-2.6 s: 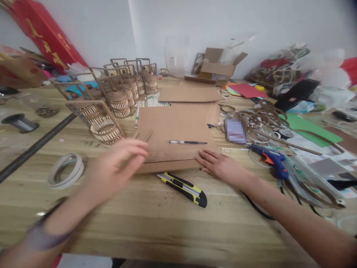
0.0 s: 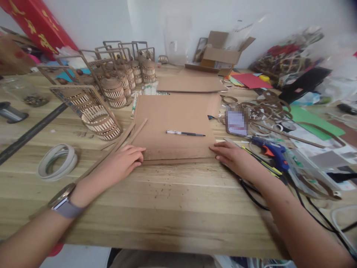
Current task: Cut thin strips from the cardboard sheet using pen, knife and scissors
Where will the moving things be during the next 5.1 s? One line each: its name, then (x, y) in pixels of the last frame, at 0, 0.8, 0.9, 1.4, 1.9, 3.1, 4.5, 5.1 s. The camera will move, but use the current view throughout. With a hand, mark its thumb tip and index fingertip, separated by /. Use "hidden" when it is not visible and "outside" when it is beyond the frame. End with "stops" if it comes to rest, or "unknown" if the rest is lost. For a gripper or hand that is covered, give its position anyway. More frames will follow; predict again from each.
left hand: (138, 160)/(140, 164) (132, 158)/(137, 158) (132, 158)/(137, 159) (132, 160)/(134, 159) (131, 160)/(132, 162) (133, 160)/(140, 158) (164, 156)/(175, 161) (173, 150)/(195, 159)

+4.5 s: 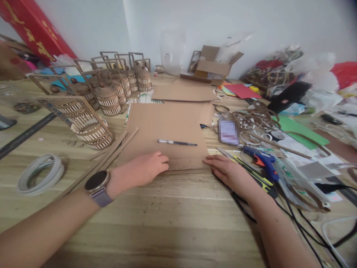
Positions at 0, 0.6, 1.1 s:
left hand: (155, 166)/(167, 172) (165, 160)/(187, 169) (165, 161)/(187, 169)
right hand: (213, 167)/(201, 162) (206, 166)/(200, 161) (205, 165)/(199, 160)

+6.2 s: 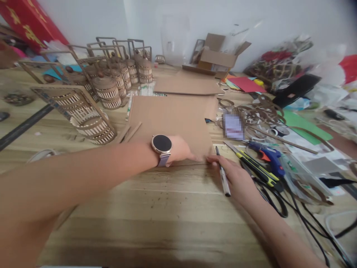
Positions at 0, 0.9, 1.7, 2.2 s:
black and clear pen: (223, 172) (190, 173) (203, 166) (253, 166)
right hand: (214, 164)/(206, 160) (170, 170)/(166, 170) (190, 165)/(187, 169) (233, 160)/(229, 159)

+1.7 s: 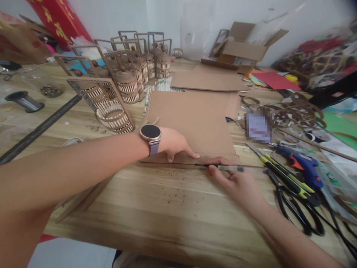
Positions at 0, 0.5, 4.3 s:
black and clear pen: (226, 167) (287, 173) (230, 164)
right hand: (211, 165)/(207, 169) (261, 164)/(255, 163) (218, 160)/(211, 153)

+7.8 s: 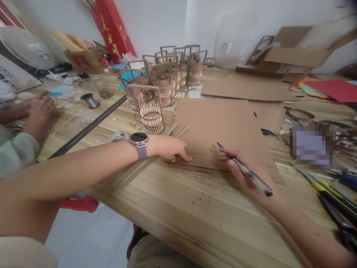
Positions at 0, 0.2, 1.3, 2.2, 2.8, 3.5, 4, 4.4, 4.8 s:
yellow and black utility knife: (337, 199) (337, 199) (337, 199) hidden hidden (336, 203) outside (325, 221) (300, 227)
black and clear pen: (244, 170) (222, 175) (193, 165) (297, 159) (247, 150) stops
wide cardboard straightedge strip: (215, 163) (217, 162) (218, 162) (219, 163) (223, 153) (215, 157) stops
large cardboard sheet: (218, 133) (218, 133) (218, 133) (218, 133) (220, 135) (220, 133) (214, 141) (214, 140) (213, 138)
left hand: (174, 160)/(189, 162) (174, 160)/(188, 163) (174, 158)/(175, 163) (179, 164)/(189, 161) (195, 152)/(194, 153) (196, 168)/(208, 167) (189, 178)/(203, 175) (183, 182)/(201, 178) (186, 182)/(202, 177)
right hand: (225, 161)/(217, 152) (199, 168)/(192, 169) (179, 166)/(175, 166) (269, 157)/(274, 168) (293, 169)/(292, 172) (342, 209)/(342, 205) (356, 187)/(356, 199) (311, 200)/(305, 211) (293, 214)/(283, 217)

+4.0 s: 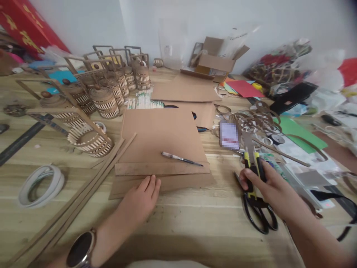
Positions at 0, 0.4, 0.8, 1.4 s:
yellow and black utility knife: (253, 171) (228, 197) (214, 210) (201, 194)
left hand: (144, 193)/(159, 183) (139, 200)/(157, 186) (140, 200)/(157, 186) (153, 194)/(157, 189)
right hand: (241, 168)/(244, 173) (222, 186)/(221, 194) (211, 203)/(208, 206) (195, 190)/(196, 196)

